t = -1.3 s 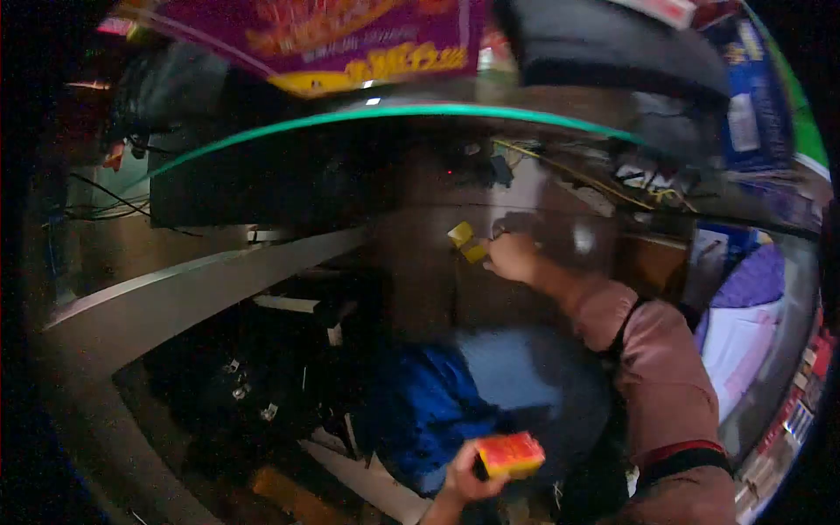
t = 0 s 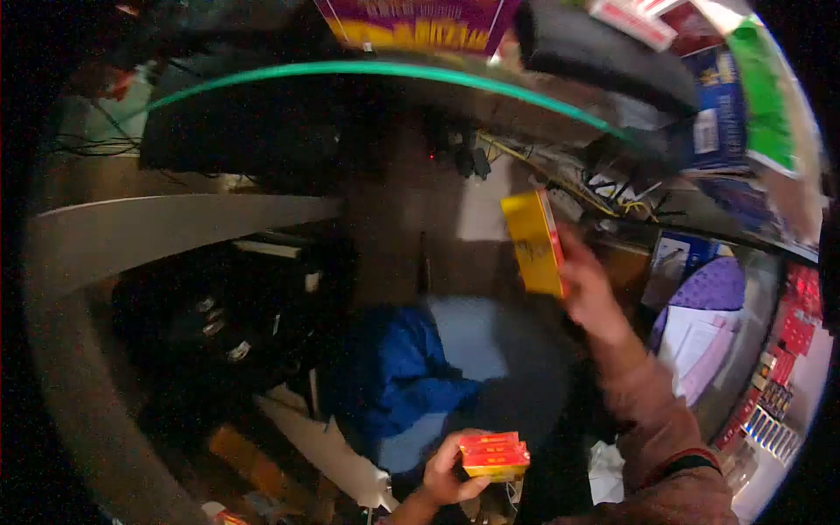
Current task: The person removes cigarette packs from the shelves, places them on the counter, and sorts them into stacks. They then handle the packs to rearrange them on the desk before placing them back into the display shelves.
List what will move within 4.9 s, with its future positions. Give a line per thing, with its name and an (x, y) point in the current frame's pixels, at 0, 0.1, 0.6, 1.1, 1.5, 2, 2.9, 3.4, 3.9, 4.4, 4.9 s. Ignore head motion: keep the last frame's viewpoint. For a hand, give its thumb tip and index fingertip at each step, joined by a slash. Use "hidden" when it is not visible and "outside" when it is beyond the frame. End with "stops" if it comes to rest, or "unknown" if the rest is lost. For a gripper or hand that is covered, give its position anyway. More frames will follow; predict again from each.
stack of yellow and red cigarette packs: (493, 454) (484, 472) hidden hidden hidden hidden hidden hidden hidden hidden hidden
single yellow and red cigarette pack: (534, 243) (545, 335) hidden hidden hidden hidden hidden hidden hidden hidden hidden
left hand: (489, 476)/(482, 436) (483, 502)/(479, 448) unknown
right hand: (553, 273)/(532, 228) (571, 379)/(539, 309) unknown

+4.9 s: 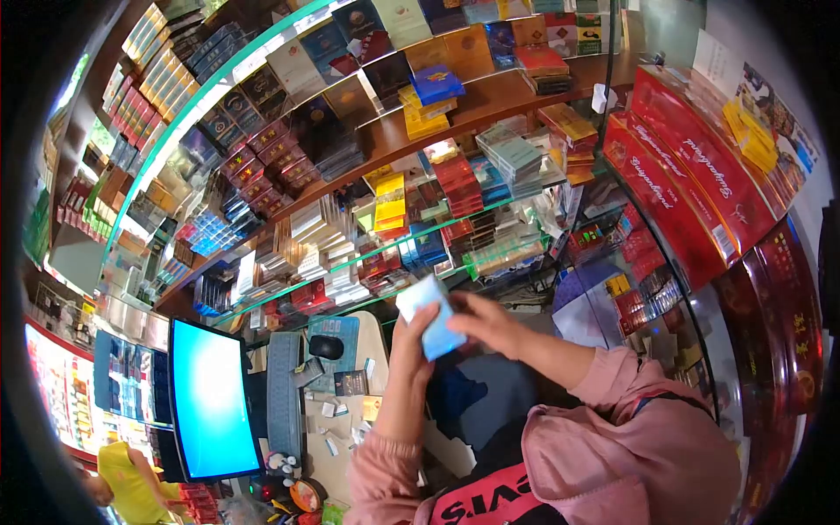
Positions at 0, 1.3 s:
stack of light blue cigarette packs: (432, 318) (422, 202)
left hand: (429, 307)/(430, 296) (422, 210)/(426, 226)
right hand: (447, 322)/(442, 306) (582, 186)/(585, 188)

